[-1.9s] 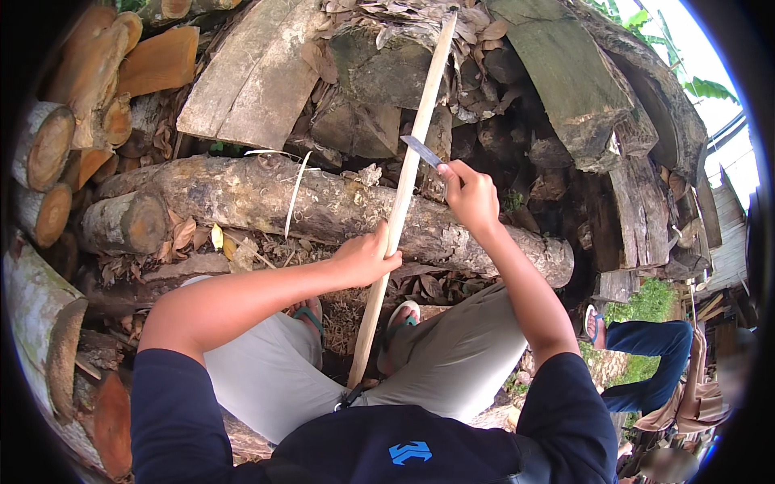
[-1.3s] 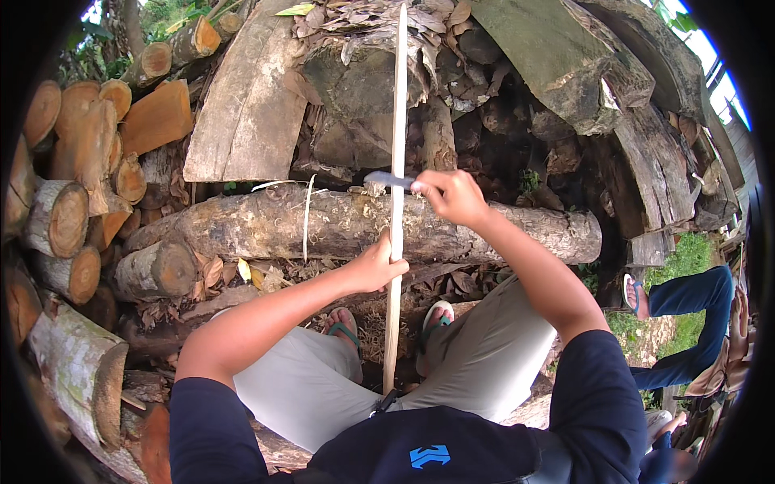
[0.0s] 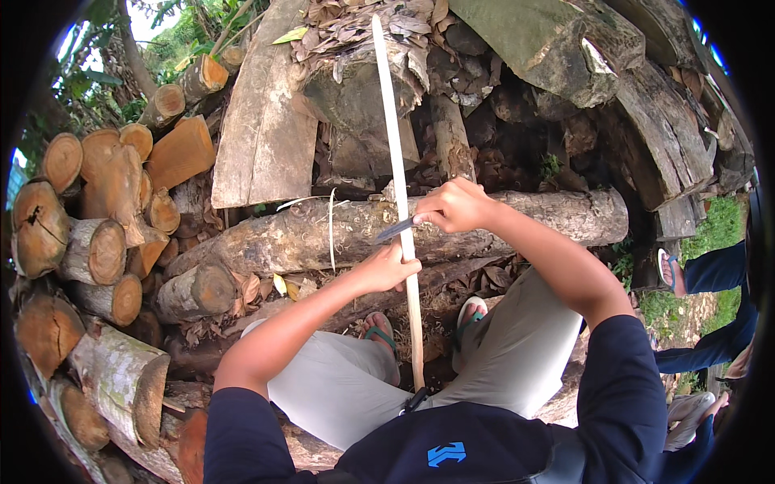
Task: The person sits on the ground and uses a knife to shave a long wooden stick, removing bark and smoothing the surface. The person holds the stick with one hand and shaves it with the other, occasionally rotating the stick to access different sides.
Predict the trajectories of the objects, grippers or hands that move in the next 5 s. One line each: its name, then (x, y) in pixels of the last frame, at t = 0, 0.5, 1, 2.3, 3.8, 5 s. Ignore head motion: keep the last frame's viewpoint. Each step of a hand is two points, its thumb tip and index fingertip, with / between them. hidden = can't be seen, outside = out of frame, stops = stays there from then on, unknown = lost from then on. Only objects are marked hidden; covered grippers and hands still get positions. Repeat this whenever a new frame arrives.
long pale wooden stick: (402, 206) (412, 198) (411, 198) (422, 197) (410, 208) (410, 217)
knife with wooden handle: (414, 220) (474, 139) (443, 137) (415, 76) (428, 135) (420, 194)
left hand: (417, 261)/(408, 245) (423, 249)/(423, 237) (423, 246)/(420, 239) (433, 242)/(428, 233) (424, 242)/(418, 240) (422, 264)/(415, 262)
right hand: (423, 197)/(427, 198) (475, 137)/(481, 148) (442, 131)/(462, 149) (415, 71)/(426, 76) (426, 147)/(432, 150) (426, 186)/(437, 190)

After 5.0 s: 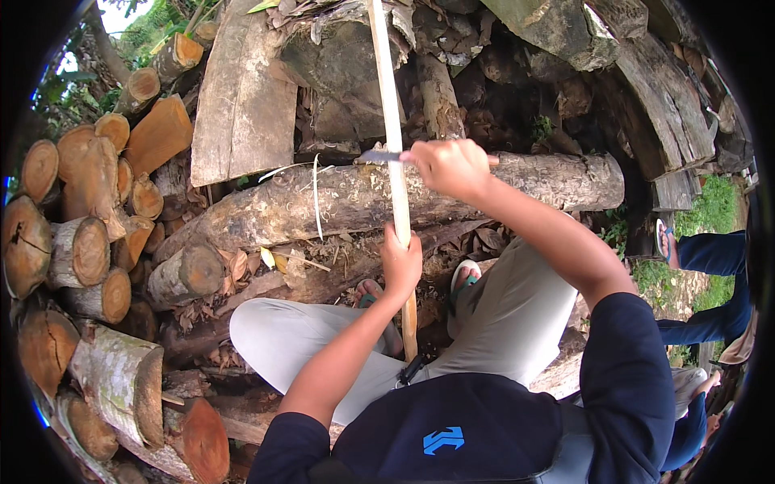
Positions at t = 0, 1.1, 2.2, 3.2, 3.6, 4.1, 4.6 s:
knife with wooden handle: (407, 157) (421, 156) (459, 124) (427, 190) stops
left hand: (412, 229)/(404, 228) (417, 233)/(413, 228) (407, 209)/(389, 187) (413, 204)/(414, 198) (414, 194)/(418, 204) stops
right hand: (413, 149)/(425, 152) (425, 159)/(432, 161) (457, 118)/(463, 139) (443, 198)/(432, 187) stops

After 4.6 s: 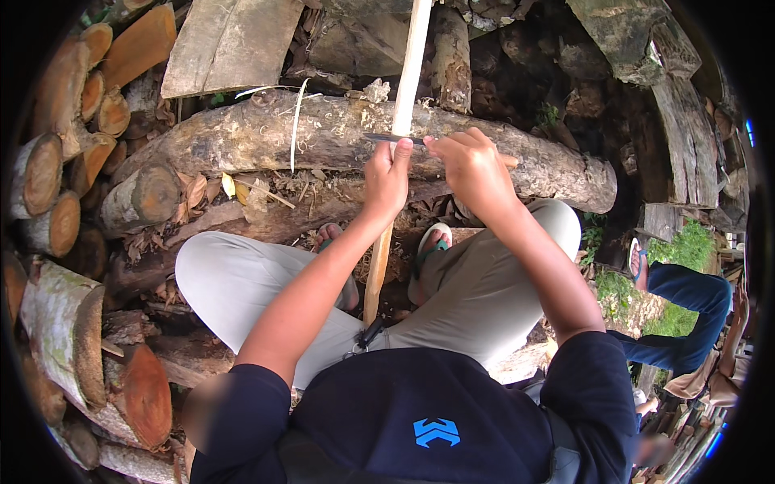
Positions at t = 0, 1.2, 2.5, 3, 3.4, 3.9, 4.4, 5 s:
long pale wooden stick: (402, 123) (401, 116) (396, 93) (395, 93) (395, 99) (406, 88) (402, 115) (409, 72)
knife with wooden handle: (424, 143) (486, 89) (524, 83) (522, 84) (523, 84) (539, 94) (537, 99) outside
left hand: (404, 138)/(405, 154) (376, 119)/(393, 125) outside/(410, 16) (419, 9)/(407, 24) (404, 100)/(395, 113) (419, 83)/(408, 101) (412, 120)/(407, 135) outside
right hand: (449, 153)/(434, 142) (490, 97)/(490, 86) (529, 90)/(527, 84) (526, 88)/(524, 83) (528, 91)/(525, 84) (540, 96)/(537, 90) (541, 103)/(538, 96) outside

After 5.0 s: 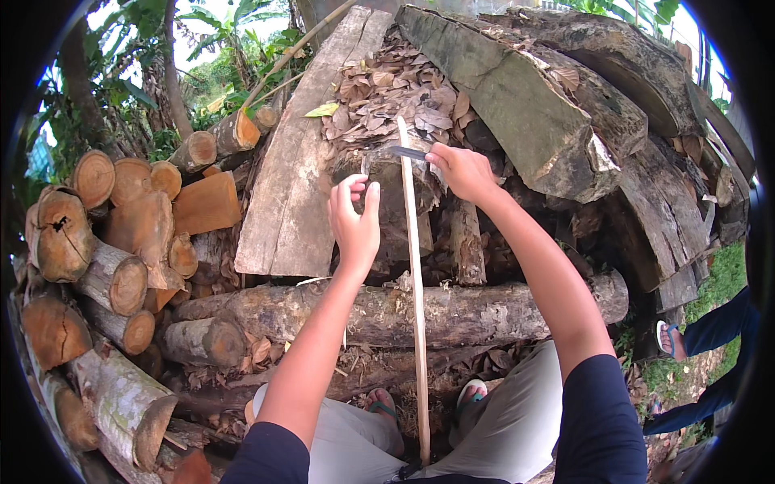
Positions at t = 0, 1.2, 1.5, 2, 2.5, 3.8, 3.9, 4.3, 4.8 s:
knife with wooden handle: (429, 157) (409, 165) (408, 136) (411, 152) (409, 158) (411, 194) (411, 177) (412, 181) (409, 216)
left hand: (377, 186)/(364, 179) (393, 163)/(389, 164) (390, 135)/(384, 135) (392, 150)/(385, 149) (392, 154)/(387, 154) (391, 187)/(387, 187) (390, 174)/(386, 174) (389, 178)/(386, 178) (389, 210)/(386, 209)
right hand: (429, 157)/(435, 157) (411, 165)/(416, 166) (406, 136)/(410, 134) (413, 152)/(417, 153) (410, 156)/(413, 153) (414, 195)/(424, 195) (411, 177)/(420, 179) (414, 181)/(418, 184) (413, 216)/(419, 216)

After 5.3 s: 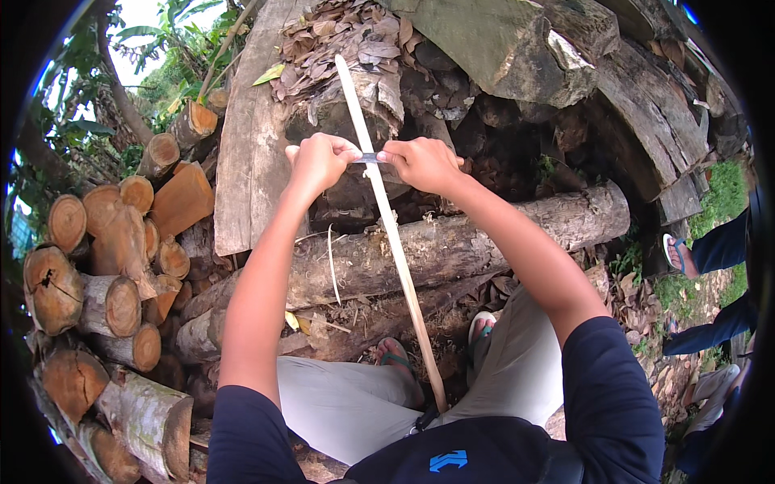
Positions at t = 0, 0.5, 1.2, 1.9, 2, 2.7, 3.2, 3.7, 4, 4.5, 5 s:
knife with wooden handle: (381, 157) (379, 136) (380, 166) (388, 196) (388, 190) (388, 162) (390, 178) (392, 146) (397, 150) (435, 141) (431, 158)
left hand: (356, 153)/(354, 153) (354, 130)/(349, 131) (354, 164)/(343, 166) (368, 197)/(358, 196) (369, 188)/(358, 190) (366, 165)/(361, 164) (367, 179)/(366, 178) (369, 153)/(369, 147) (373, 160)/(373, 155) (379, 197)/(381, 188) (397, 232)/(397, 240)
right hand: (385, 155)/(388, 157) (379, 135)/(387, 139) (380, 165)/(390, 167) (388, 199)/(398, 194) (387, 190)/(400, 187) (387, 164)/(401, 162) (387, 179)/(402, 177) (387, 146)/(402, 145) (395, 153)/(408, 152) (436, 138)/(446, 156) (429, 154)/(440, 171)

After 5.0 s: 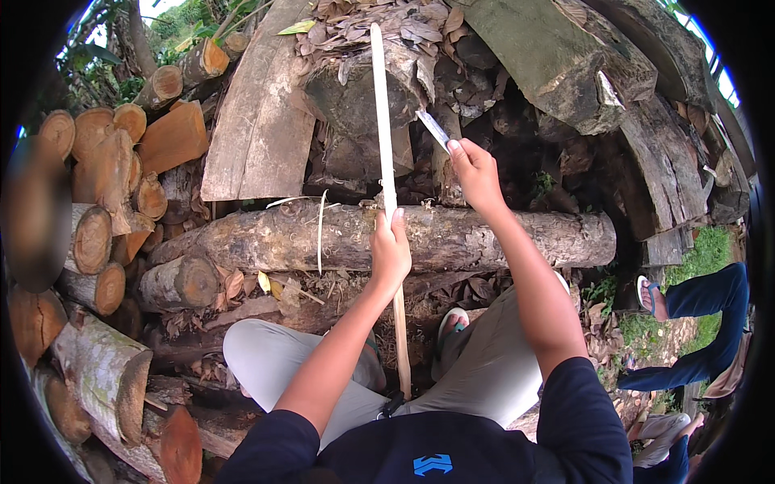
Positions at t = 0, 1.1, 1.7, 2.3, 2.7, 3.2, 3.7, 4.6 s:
long pale wooden stick: (390, 206) (386, 216) (383, 216) (381, 222) (382, 235) stops
knife with wooden handle: (449, 146) (410, 155) (407, 152) (414, 144) (412, 184) (421, 142) (412, 150) (416, 138)
left hand: (399, 211)/(396, 220) (409, 254)/(406, 263) (418, 268)/(413, 278) stops
right hand: (450, 142)/(454, 161) (413, 156)/(424, 159) (408, 151)/(425, 154) (417, 144)/(431, 148) (418, 170)/(429, 169) (419, 160)/(434, 159) (417, 154)/(430, 153) (421, 168)/(438, 171)

